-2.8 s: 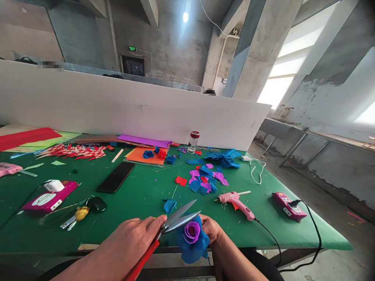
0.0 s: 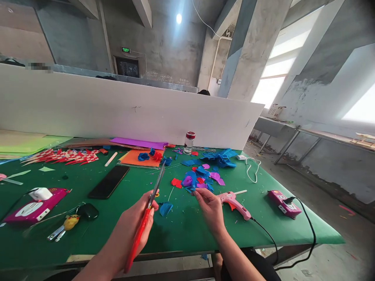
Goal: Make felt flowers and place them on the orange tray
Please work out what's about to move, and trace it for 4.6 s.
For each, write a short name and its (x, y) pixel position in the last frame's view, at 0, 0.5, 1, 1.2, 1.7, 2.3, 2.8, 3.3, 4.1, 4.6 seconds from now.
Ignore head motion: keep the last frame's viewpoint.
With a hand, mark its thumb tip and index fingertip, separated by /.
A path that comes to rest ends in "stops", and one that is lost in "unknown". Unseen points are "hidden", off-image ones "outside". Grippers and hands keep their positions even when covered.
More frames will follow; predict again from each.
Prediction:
scissors with red and yellow handles: (150, 203) (146, 215) (149, 227) (150, 232) (154, 229) (156, 228) (156, 230) (155, 231) (143, 204) (140, 199)
blue and purple felt flower: (189, 182) (187, 198) (188, 216) (188, 215) (190, 214) (188, 215) (188, 216) (188, 217) (196, 192) (189, 179)
left hand: (151, 210)/(157, 196) (146, 227)/(155, 213) unknown
right hand: (194, 193)/(191, 192) (192, 201)/(191, 203) (193, 208)/(191, 214) (193, 208)/(190, 214) (197, 207)/(193, 211) (196, 207)/(192, 213) (196, 207)/(193, 213) (196, 208)/(192, 213) (194, 198)/(194, 202) (190, 190)/(189, 192)

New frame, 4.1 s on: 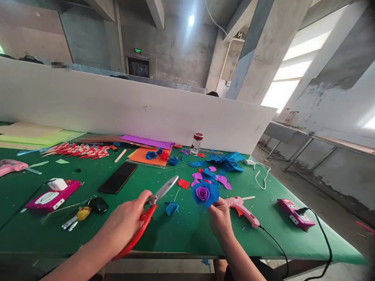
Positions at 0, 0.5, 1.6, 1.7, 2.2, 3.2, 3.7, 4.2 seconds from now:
blue and purple felt flower: (204, 194) (198, 180) (179, 176) (179, 177) (181, 179) (181, 179) (186, 183) (180, 189)
left hand: (144, 214)/(150, 209) (141, 204)/(144, 199) (183, 198)/(185, 200) (183, 198)/(185, 200) (185, 200)/(187, 202) (186, 200)/(188, 202) (176, 196)/(178, 195) (170, 195)/(178, 194)
right hand: (203, 199)/(202, 204) (198, 191)/(197, 193) (186, 189)/(180, 189) (187, 189)/(182, 190) (193, 187)/(188, 190) (181, 193)/(180, 191) (185, 194)/(184, 197) (180, 199)/(179, 203)

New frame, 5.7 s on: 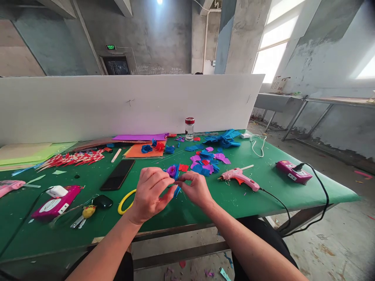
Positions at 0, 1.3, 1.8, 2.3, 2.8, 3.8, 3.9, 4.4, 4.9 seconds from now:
blue and purple felt flower: (172, 172) (189, 176) (178, 165) (179, 165) (181, 168) (183, 164) (181, 163) (184, 166) (184, 166)
left hand: (171, 183)/(173, 181) (161, 176)/(165, 176) (183, 183)/(183, 185) (183, 183)/(182, 188) (183, 184)/(184, 188) (185, 185)/(186, 189) (184, 184)/(186, 188) (187, 188)/(185, 193) (188, 187)/(186, 191)
right hand: (175, 180)/(176, 185) (179, 179)/(178, 186) (179, 177)/(179, 183) (179, 178)/(182, 183) (178, 181)/(181, 183) (179, 181)/(182, 180) (179, 181)/(180, 179) (182, 178)/(186, 182) (182, 178)/(188, 182)

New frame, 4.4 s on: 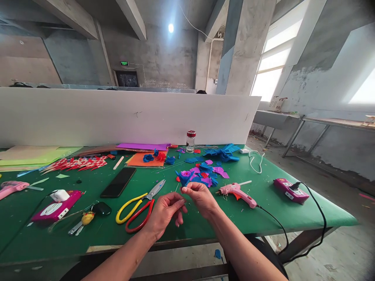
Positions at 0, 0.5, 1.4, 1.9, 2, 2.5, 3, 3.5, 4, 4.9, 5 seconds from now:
blue and purple felt flower: (185, 177) (185, 177) (178, 171) (184, 175) (183, 175) (187, 175) (182, 173) (184, 174) (183, 174) (177, 182) (177, 183)
left hand: (187, 200)/(184, 205) (187, 198)/(185, 202) (184, 195)/(183, 200) (188, 199)/(186, 204) (188, 199)/(186, 204) (187, 197)/(187, 202) (185, 195)/(185, 199) (186, 196)/(185, 200) (185, 196)/(184, 199) (171, 189)/(170, 188) (173, 189)/(171, 187)
right hand: (183, 189)/(186, 194) (183, 189)/(188, 193) (182, 189)/(180, 187) (185, 187)/(185, 191) (184, 187)/(186, 191) (184, 187)/(189, 192) (183, 187)/(183, 183) (184, 185)/(183, 189) (183, 186)/(183, 189) (181, 193)/(181, 198) (180, 194)/(180, 199)

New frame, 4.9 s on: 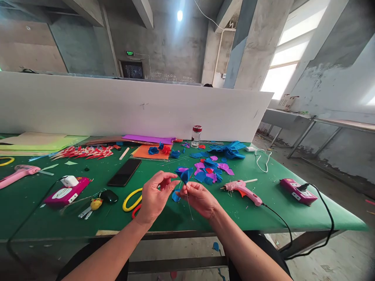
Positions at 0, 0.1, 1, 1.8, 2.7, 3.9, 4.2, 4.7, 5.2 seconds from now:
blue and purple felt flower: (184, 175) (184, 175) (180, 176) (178, 176) (188, 181) (178, 203) (180, 202) (185, 195) (192, 175)
left hand: (179, 181)/(177, 180) (180, 181)/(178, 179) (175, 181)/(174, 175) (175, 182)/(178, 185) (179, 188)/(181, 187) (176, 186)/(174, 188) (174, 186)/(174, 184) (171, 184)/(172, 179) (175, 181)/(175, 188)
right hand: (188, 186)/(187, 191) (187, 186)/(186, 191) (184, 186)/(184, 192) (183, 186)/(183, 193) (190, 182)/(185, 185) (183, 205)/(182, 211) (184, 201)/(181, 207) (187, 195)/(186, 201) (193, 180)/(191, 186)

